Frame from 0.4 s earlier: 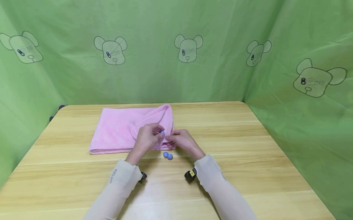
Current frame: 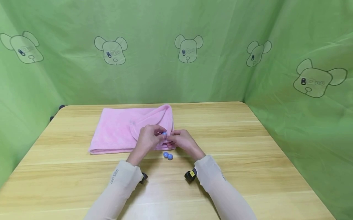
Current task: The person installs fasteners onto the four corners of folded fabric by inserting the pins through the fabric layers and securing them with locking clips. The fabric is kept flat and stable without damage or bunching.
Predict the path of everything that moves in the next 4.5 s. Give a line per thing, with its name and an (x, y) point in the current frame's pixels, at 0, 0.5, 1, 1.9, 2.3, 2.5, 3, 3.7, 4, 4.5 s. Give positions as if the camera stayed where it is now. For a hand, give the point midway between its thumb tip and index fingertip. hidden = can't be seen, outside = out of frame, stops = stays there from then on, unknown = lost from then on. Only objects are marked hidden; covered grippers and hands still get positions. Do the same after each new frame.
blue round fastener cap: (164, 134) (166, 133) (165, 136) (159, 125) hidden hidden hidden hidden hidden hidden
left hand: (174, 134) (175, 133) (175, 137) (164, 131) (152, 128) (151, 131) (152, 129) (173, 142) (173, 147) (171, 145)

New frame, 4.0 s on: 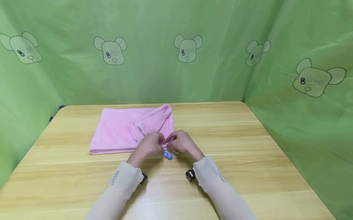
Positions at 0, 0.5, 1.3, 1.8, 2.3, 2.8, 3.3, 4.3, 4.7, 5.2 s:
clear fastener pin: hidden hidden hidden hidden hidden (177, 138) (176, 140) (168, 137) stops
left hand: (172, 147) (170, 145) (168, 140) (172, 139) (172, 138) stops
right hand: (176, 143) (175, 142) (176, 138) (176, 136) (186, 137) (188, 142) (186, 141) (178, 138) (177, 140) (176, 140)

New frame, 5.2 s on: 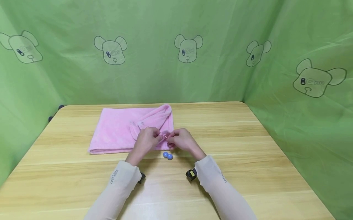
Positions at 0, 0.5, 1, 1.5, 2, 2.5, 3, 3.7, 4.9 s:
left hand: (171, 137) (171, 137) (172, 138) (173, 137) (172, 137) (173, 138) (174, 139) (173, 141) (172, 157)

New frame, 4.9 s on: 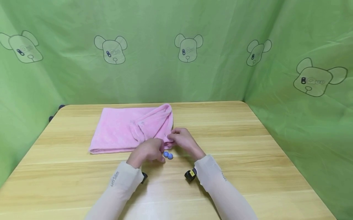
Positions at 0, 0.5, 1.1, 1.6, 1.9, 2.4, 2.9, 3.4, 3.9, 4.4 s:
blue round fastener cap: (166, 154) (167, 154) (166, 152) (161, 135) (160, 130) (160, 131) (163, 132) stops
left hand: (172, 157) (177, 154) (176, 153) (170, 137) (171, 133) (171, 131) (174, 132) stops

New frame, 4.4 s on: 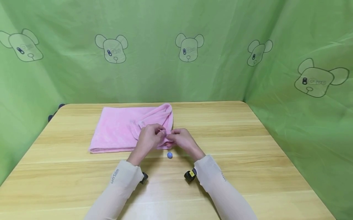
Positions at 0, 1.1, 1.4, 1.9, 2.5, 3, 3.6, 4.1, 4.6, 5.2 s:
blue round fastener cap: (164, 133) (163, 133) (163, 133) (162, 132) (162, 132) (165, 131) (165, 131) (165, 134) (161, 125) hidden
left hand: (174, 131) (172, 131) (172, 131) (171, 131) (171, 131) (175, 131) (176, 133) (176, 137) (168, 130) (154, 129)

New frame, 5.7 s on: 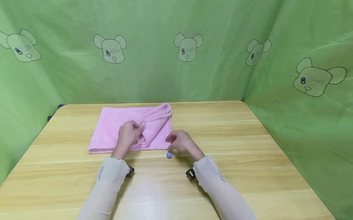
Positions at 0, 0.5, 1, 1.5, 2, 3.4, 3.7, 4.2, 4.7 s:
clear fastener pin: hidden hidden hidden hidden hidden hidden (175, 141) (174, 139) (166, 142)
left hand: (152, 128) (157, 125) (174, 136) (172, 140) (171, 140) (172, 138) (173, 139) (171, 139) (170, 137)
right hand: (176, 145) (179, 145) (175, 141) (174, 136) (186, 134) (185, 140) (184, 143) (183, 142) (177, 142)

